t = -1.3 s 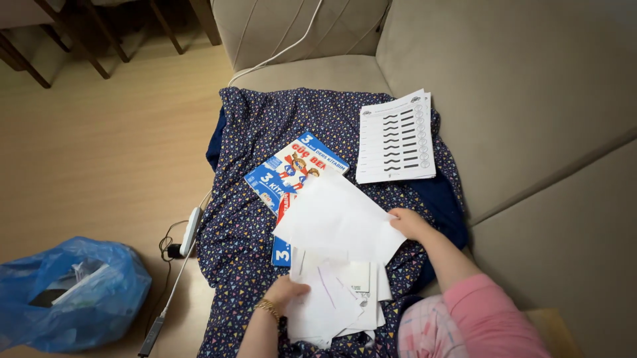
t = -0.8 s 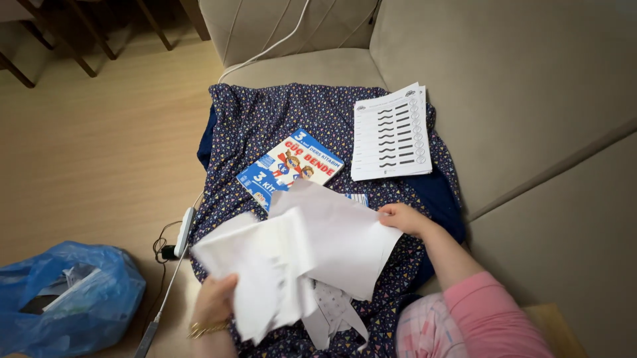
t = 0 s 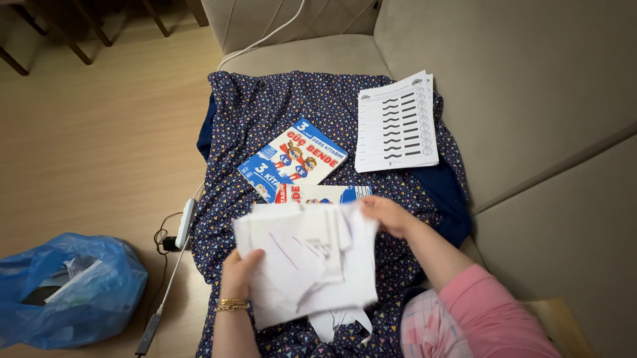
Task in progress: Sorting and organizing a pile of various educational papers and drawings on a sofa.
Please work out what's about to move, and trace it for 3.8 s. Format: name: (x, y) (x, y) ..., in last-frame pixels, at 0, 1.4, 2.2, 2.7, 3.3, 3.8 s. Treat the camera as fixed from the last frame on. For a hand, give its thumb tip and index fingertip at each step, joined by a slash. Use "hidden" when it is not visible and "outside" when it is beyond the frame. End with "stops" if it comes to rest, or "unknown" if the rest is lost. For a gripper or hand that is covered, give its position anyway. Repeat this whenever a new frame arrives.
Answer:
bundle of white papers and drawings: (294, 255) (303, 262) (293, 252) (242, 239) (282, 168) (276, 168)
large blank white sheet: (350, 273) (347, 278) (347, 264) (299, 226) (324, 150) (324, 151)
cut-out white paper scrap: (338, 322) (285, 276) (274, 273) (225, 273) (288, 177) (282, 180)
workbook with red top stripe: (323, 196) (323, 196) (324, 200) (316, 157) (316, 199) (316, 199)
left hand: (257, 256)/(255, 251) (266, 266)/(265, 259) (253, 263)/(253, 253) (219, 260)/(222, 243) (269, 175)/(255, 178) (252, 214)/(234, 207)
right hand: (364, 213)/(356, 209) (312, 231)/(314, 227) (362, 199)/(358, 196) (328, 201)/(325, 192) (323, 229)/(326, 219) (315, 238)/(321, 226)

